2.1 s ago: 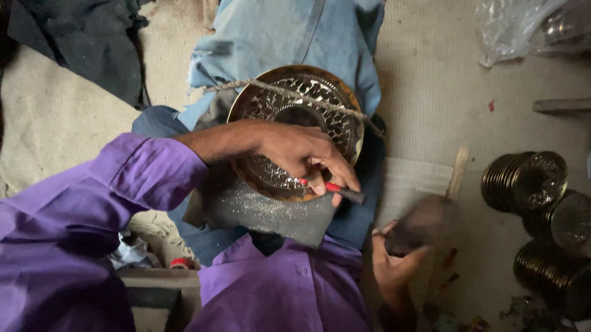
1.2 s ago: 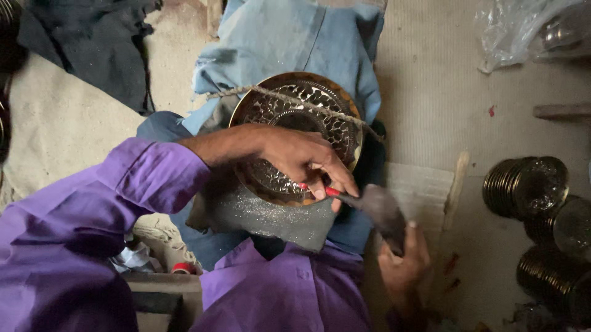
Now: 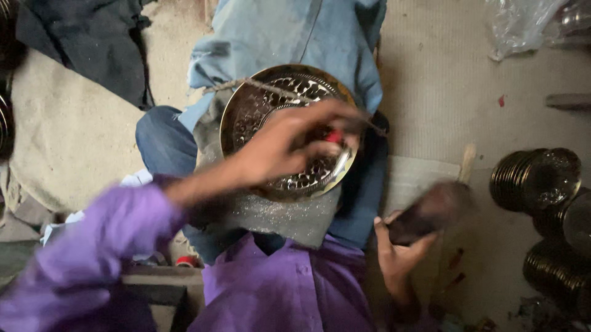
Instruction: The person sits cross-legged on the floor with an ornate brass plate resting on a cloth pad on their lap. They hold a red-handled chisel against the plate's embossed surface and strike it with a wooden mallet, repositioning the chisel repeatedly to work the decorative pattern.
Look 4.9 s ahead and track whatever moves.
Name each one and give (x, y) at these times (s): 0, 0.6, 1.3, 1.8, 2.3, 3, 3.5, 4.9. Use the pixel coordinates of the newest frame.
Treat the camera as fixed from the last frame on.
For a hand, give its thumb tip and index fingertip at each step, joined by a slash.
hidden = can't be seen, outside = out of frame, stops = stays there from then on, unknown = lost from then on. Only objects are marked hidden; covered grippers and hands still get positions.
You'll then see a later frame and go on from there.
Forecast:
red-handled metal chisel: (336, 136) (293, 149) (291, 160) (292, 160) (292, 156) (291, 156) (292, 157) (280, 150)
dark wooden mallet: (427, 217) (421, 138) (327, 130) (331, 126) (406, 76) (354, 97) (332, 130) (394, 111)
left hand: (329, 156)/(359, 122) (296, 159)/(289, 128) (295, 165)/(287, 138) (297, 164)/(286, 138) (298, 163)/(288, 135) (296, 162)/(288, 136) (297, 162)/(291, 135) (292, 155)/(279, 129)
right hand: (380, 219)/(409, 213) (390, 179)/(424, 141) (383, 154)/(360, 103) (394, 151)/(352, 96) (394, 142)/(427, 55) (407, 160)/(371, 106) (407, 159)/(370, 105) (382, 165)/(404, 119)

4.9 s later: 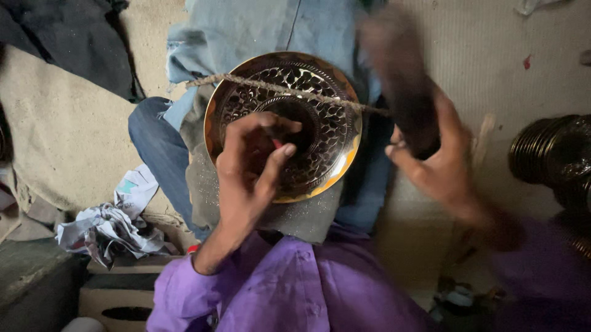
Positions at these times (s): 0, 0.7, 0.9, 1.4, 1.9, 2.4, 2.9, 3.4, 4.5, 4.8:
red-handled metal chisel: (275, 140) (308, 135) (309, 136) (309, 135) (308, 137) (309, 136) (307, 138) (306, 133) (303, 137) (298, 143)
dark wooden mallet: (404, 85) (430, 94) (377, 105) (393, 86) (362, 109) (397, 79) (361, 105) (446, 76) (446, 100) (399, 83)
left hand: (289, 145)/(273, 117) (313, 147)/(304, 112) (312, 147)/(309, 112) (310, 146)/(307, 112) (312, 148)/(307, 112) (313, 148)/(309, 113) (312, 148)/(310, 115) (309, 143)/(307, 109) (319, 149)/(295, 112) (316, 150)/(289, 118)
right hand: (392, 147)/(415, 94) (400, 155)/(445, 105) (401, 148)/(421, 93) (413, 140)/(416, 71) (417, 140)/(416, 70) (416, 136)/(405, 63) (419, 136)/(405, 70) (411, 127)/(417, 68) (409, 161)/(438, 132) (411, 157)/(431, 94)

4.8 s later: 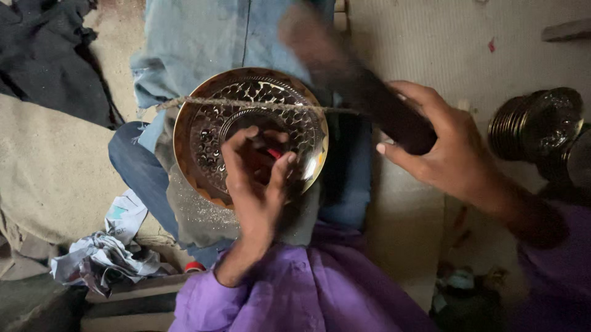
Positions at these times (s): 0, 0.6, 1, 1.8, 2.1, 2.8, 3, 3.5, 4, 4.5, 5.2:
red-handled metal chisel: (271, 150) (286, 153) (288, 151) (288, 153) (289, 152) (290, 153) (289, 153) (277, 149) (292, 153) stops
dark wooden mallet: (358, 83) (325, 100) (358, 73) (337, 120) (354, 88) (335, 119) (334, 121) (345, 94) (366, 124) (357, 127) (363, 123)
left hand: (290, 155)/(259, 127) (296, 162)/(279, 129) (296, 161)/(281, 127) (294, 162)/(281, 130) (295, 161)/(285, 128) (296, 161)/(284, 128) (294, 160)/(281, 128) (290, 160)/(275, 124) (299, 167)/(295, 128) stops
right hand: (381, 151)/(389, 90) (369, 144)/(357, 80) (380, 136)/(367, 68) (415, 143)/(363, 107) (395, 142)/(375, 59) (412, 144)/(358, 99) (420, 145)/(364, 103) (400, 142)/(375, 79) (391, 163)/(391, 112) (404, 150)/(390, 109) (410, 162)/(384, 112)

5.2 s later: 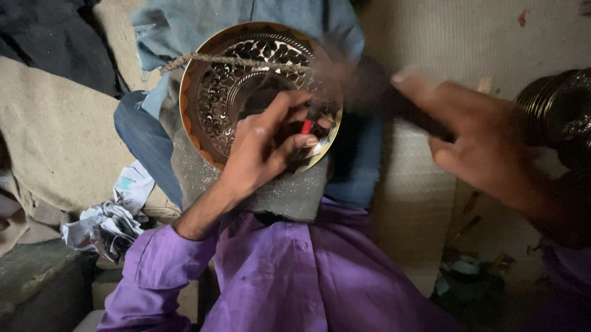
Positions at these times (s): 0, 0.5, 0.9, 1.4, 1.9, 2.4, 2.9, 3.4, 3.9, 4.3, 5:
red-handled metal chisel: (308, 123) (309, 122) (309, 122) (310, 122) (297, 114) (305, 127) stops
dark wooden mallet: (380, 94) (406, 74) (408, 74) (380, 97) (391, 77) (390, 106) (450, 86) (381, 101) (424, 75) (421, 74) (400, 99)
left hand: (310, 136)/(311, 94) (307, 136)/(311, 95) (308, 137)/(313, 95) (310, 136)/(313, 93) (305, 132)/(302, 88) (305, 143)/(315, 103) stops
right hand: (429, 138)/(405, 81) (423, 134)/(429, 56) (425, 135)/(429, 54) (438, 137)/(413, 83) (416, 131)/(421, 64) (415, 145)/(418, 92) (415, 141)/(429, 118) (422, 142)/(413, 82) (409, 146)/(433, 66) (412, 145)/(432, 65) (421, 145)/(429, 77)

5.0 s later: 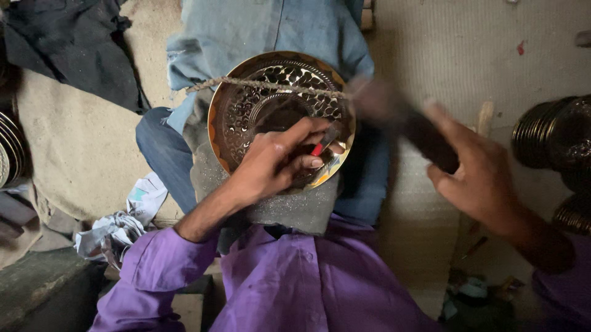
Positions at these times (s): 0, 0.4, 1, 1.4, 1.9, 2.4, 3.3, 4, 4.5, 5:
red-handled metal chisel: (320, 147) (318, 144) (292, 141) (297, 148) (301, 150) (302, 149) (305, 148) (303, 145) (303, 145) (267, 141)
dark wooden mallet: (406, 123) (487, 96) (418, 142) (401, 122) (362, 130) (391, 110) (368, 123) (437, 89) (365, 121) (431, 169)
left hand: (316, 161)/(327, 123) (314, 156)/(328, 122) (299, 158)/(294, 116) (302, 163)/(301, 125) (303, 163)/(303, 123) (304, 163)/(305, 125) (301, 163)/(311, 125) (304, 158)/(308, 122) (306, 158)/(311, 120) (279, 153)/(268, 115)
right hand: (427, 166)/(433, 104) (433, 148)/(464, 102) (372, 162)/(401, 143) (386, 167)/(415, 122) (412, 169)/(395, 119) (401, 160)/(405, 89) (419, 162)/(399, 106) (413, 148)/(444, 76) (419, 163)/(390, 107) (372, 180)/(393, 176)

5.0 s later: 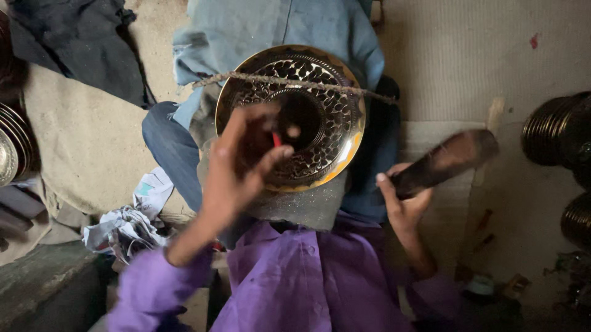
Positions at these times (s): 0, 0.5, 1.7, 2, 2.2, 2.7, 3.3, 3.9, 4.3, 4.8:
red-handled metal chisel: (275, 136) (264, 151) (265, 157) (266, 160) (264, 161) (265, 158) (266, 156) (268, 156) (207, 152) (326, 124)
dark wooden mallet: (440, 164) (407, 92) (316, 74) (311, 121) (310, 125) (317, 91) (319, 88) (321, 90) (399, 79) (446, 149)
left hand: (286, 147)/(276, 109) (280, 158)/(254, 125) (279, 163)/(254, 136) (278, 163)/(251, 138) (277, 165)/(250, 140) (277, 164)/(251, 139) (276, 163)/(251, 138) (278, 165)/(253, 137) (235, 157)/(190, 137) (331, 143)/(346, 94)
right hand: (380, 175)/(401, 171) (394, 152)/(427, 98) (395, 109)/(361, 37) (380, 141)/(332, 83) (399, 140)/(340, 99) (399, 137)/(343, 95) (382, 134)/(335, 69) (398, 139)/(340, 93) (388, 138)/(410, 79) (388, 186)/(412, 170)

